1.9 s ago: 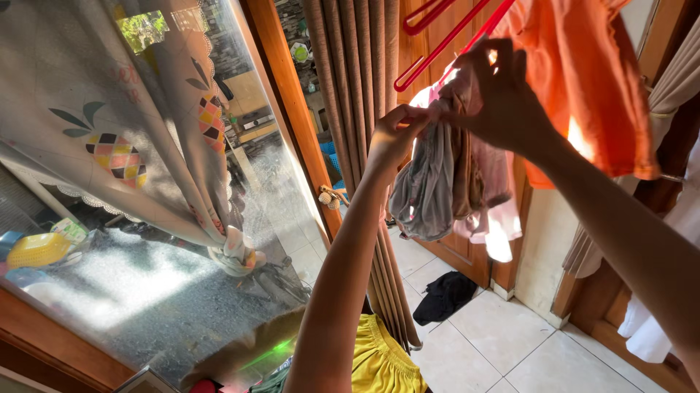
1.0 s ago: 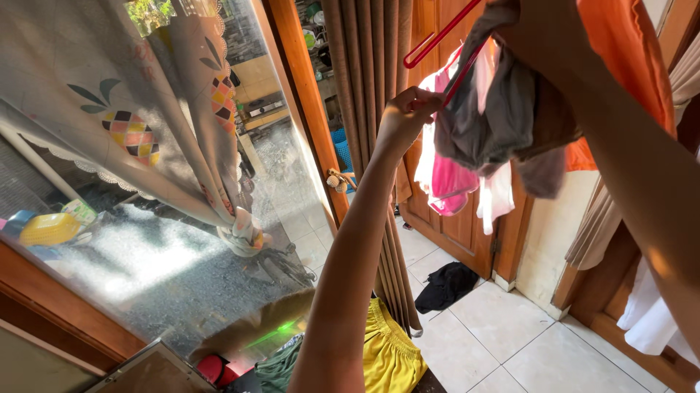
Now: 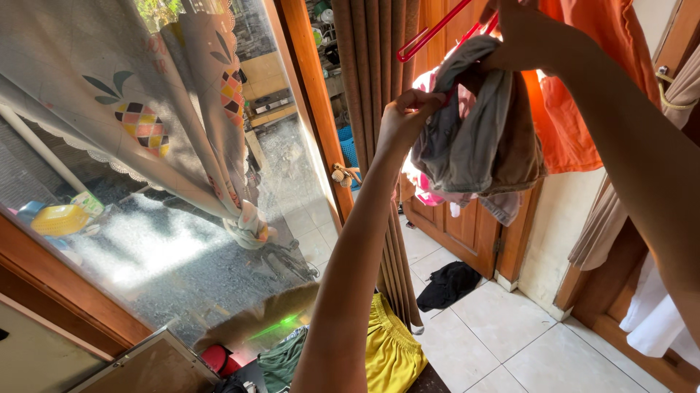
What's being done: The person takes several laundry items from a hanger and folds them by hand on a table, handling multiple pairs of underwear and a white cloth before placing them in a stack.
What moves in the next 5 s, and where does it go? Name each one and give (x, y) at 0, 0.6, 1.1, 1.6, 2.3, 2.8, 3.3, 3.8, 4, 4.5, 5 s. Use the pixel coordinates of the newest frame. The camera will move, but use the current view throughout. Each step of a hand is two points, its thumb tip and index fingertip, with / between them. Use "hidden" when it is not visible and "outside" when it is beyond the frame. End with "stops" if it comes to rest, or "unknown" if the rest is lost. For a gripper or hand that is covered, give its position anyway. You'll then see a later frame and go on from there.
white underwear: (503, 203) (510, 167) (487, 131) (445, 153) (444, 189) (454, 188) (454, 160) (448, 240) (417, 302) outside outside
light blue patterned underwear: (465, 131) (449, 130) (418, 141) (389, 133) (399, 155) (410, 153) (420, 135) (402, 214) (371, 278) outside outside
tan underwear: (521, 147) (496, 135) (456, 142) (424, 156) (415, 195) (426, 193) (435, 171) (427, 258) (397, 320) outside outside
red plastic hanger: (483, 26) (489, 11) (479, 18) (471, 33) (448, 62) (454, 58) (463, 65) hidden hidden hidden hidden
left hand: (438, 102)/(439, 101) (435, 101)/(436, 97) (410, 104)/(414, 97) (387, 95)/(382, 89) (416, 123)/(409, 109) (419, 122)/(412, 98) (419, 93)/(422, 84) (410, 180)/(406, 156) (377, 240)/(378, 221) outside/(278, 389) outside
right hand: (479, 58)/(483, 21) (442, 62)/(434, 35) (413, 121)/(414, 78) (424, 86)/(400, 68) (433, 99)/(422, 91) (435, 104)/(427, 89) (448, 101)/(434, 76) (445, 202)/(434, 174) (432, 310)/(420, 276) (384, 385)/(374, 389) outside

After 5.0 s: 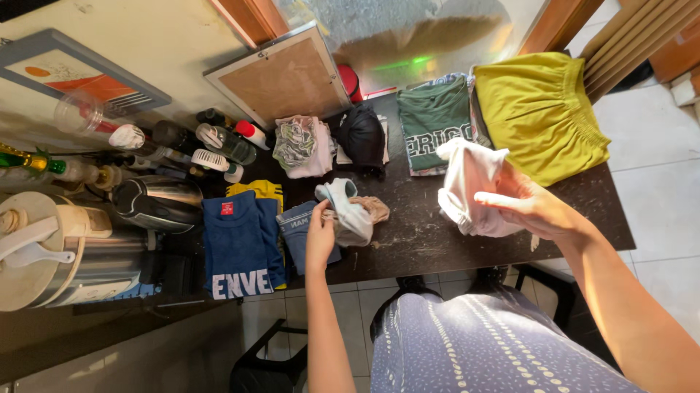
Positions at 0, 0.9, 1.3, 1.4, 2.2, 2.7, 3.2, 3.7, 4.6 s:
white underwear: (472, 188) (425, 217) (422, 222) (429, 218) (445, 201) (462, 183) (392, 203) (426, 208) (483, 192)
light blue patterned underwear: (348, 213) (386, 222) stops
tan underwear: (372, 209) (378, 188) stops
left hand: (332, 215)/(330, 199) (387, 204)/(389, 203) (394, 201)/(401, 197) (400, 202)/(412, 197) (394, 193)/(405, 182) (374, 212)/(381, 206) (340, 192)/(378, 177) (426, 231)/(421, 197) (357, 183)/(342, 177)
right hand: (485, 203)/(473, 157) (437, 222)/(439, 197) (447, 217)/(434, 216) (458, 196)/(446, 206) (514, 177)/(498, 177) (535, 172)/(523, 128) (482, 200)/(478, 185) (460, 216)/(446, 192) (631, 183)/(605, 181)

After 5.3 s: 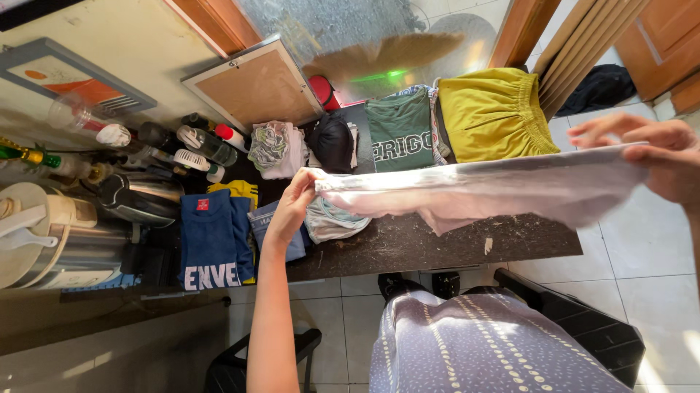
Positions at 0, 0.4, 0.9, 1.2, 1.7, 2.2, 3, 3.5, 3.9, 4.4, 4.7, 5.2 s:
white underwear: (465, 194) (436, 196) (449, 211) (440, 192) (445, 241) (445, 219) (446, 203) (442, 207) (442, 208) (425, 215) (405, 219) (369, 219)
left hand: (320, 189)/(325, 185) (331, 190)/(324, 192) (335, 206)/(332, 199) (333, 194)/(332, 183) (373, 273)/(376, 270) (363, 217)/(367, 206) (442, 244)/(440, 209) (446, 242)/(433, 211) (442, 218)/(439, 197) (396, 210)/(405, 197) (365, 209)/(378, 189) (320, 207)/(344, 200)
right hand: (627, 157)/(611, 158) (574, 178)/(566, 171) (574, 194)/(562, 182) (564, 168)/(547, 140) (533, 269)/(529, 263) (516, 196)/(516, 190) (457, 244)/(449, 206) (453, 222)/(445, 197) (438, 205)/(437, 177) (452, 199)/(451, 171) (443, 208)/(425, 206) (375, 209)/(360, 202)

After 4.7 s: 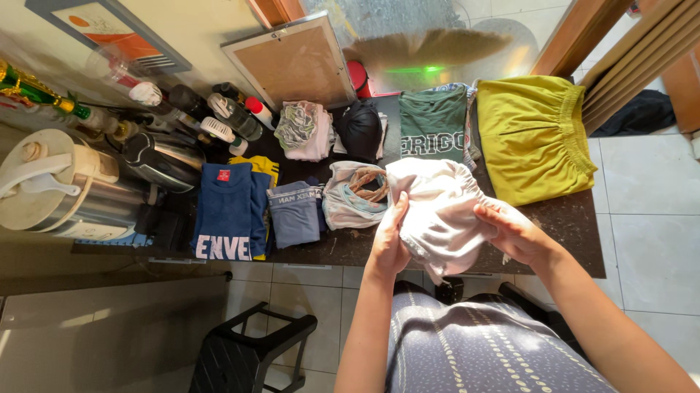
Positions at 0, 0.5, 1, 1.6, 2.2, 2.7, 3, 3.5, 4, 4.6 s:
white underwear: (440, 213) (402, 208) (351, 199) (345, 190) (337, 180) (343, 155) (350, 128) (342, 111) (344, 118) (344, 118)
left hand: (402, 197)/(417, 179) (353, 189)/(376, 186) (331, 191)/(329, 183) (314, 169)/(340, 172) (329, 172)/(338, 165) (323, 158)/(328, 155) (335, 144)/(337, 145) (341, 152)/(338, 145) (323, 165)/(320, 151) (330, 191)/(323, 165)
right hand: (482, 207)/(460, 203) (412, 198)/(396, 190) (384, 194)/(371, 191) (363, 167)/(358, 155) (345, 176)/(366, 153) (358, 141)/(363, 136) (349, 102)/(351, 97) (331, 137)/(327, 107) (334, 142)/(330, 114) (344, 159)/(348, 136)

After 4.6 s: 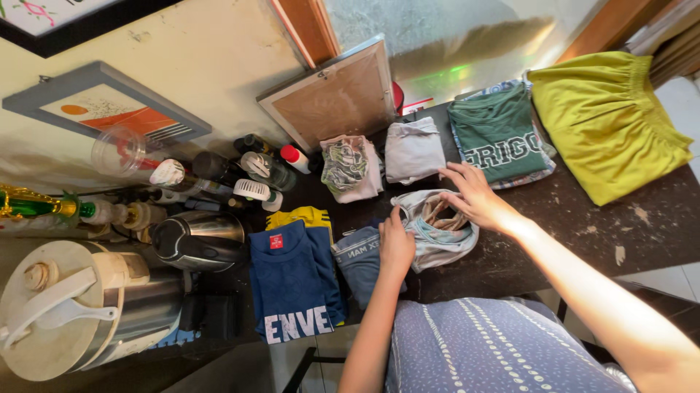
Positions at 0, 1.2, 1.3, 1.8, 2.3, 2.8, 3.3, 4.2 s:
light blue patterned underwear: (435, 235) (511, 264) (512, 270) (493, 267) (474, 259) (516, 272) (567, 275) outside
left hand: (413, 233)/(397, 206) (455, 250)/(442, 218) (453, 238)/(448, 214) (403, 220)/(425, 216) (402, 234)/(400, 222) (359, 229)/(371, 241) (436, 209)/(419, 218) (548, 200)/(536, 191)
right hand: (444, 198)/(441, 171) (524, 210)/(504, 212) (531, 209)/(510, 221) (540, 206)/(512, 226) (526, 203)/(483, 214) (587, 197)/(547, 224) (609, 260)/(602, 271) outside

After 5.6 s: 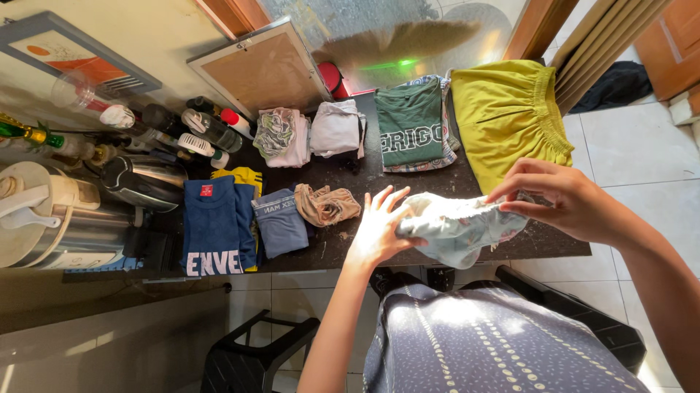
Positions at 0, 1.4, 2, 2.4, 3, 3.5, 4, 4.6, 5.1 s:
light blue patterned underwear: (459, 227) (437, 207) (437, 230) (439, 230) (432, 227) (418, 220) (366, 209) (303, 191) (271, 196)
left hand: (419, 243)/(410, 216) (392, 213)/(391, 206) (404, 257)/(396, 246) (437, 260)/(435, 225) (436, 254)/(427, 222) (415, 239)/(414, 218) (353, 210)/(369, 207) (295, 204)/(300, 183) (261, 199)/(259, 191)
right hand: (504, 215)/(488, 204) (491, 205)/(483, 188) (477, 256)/(474, 233) (446, 255)/(437, 220) (440, 245)/(429, 215) (444, 234)/(425, 204) (329, 202)/(327, 170) (312, 192)/(315, 180) (296, 168)/(287, 171)

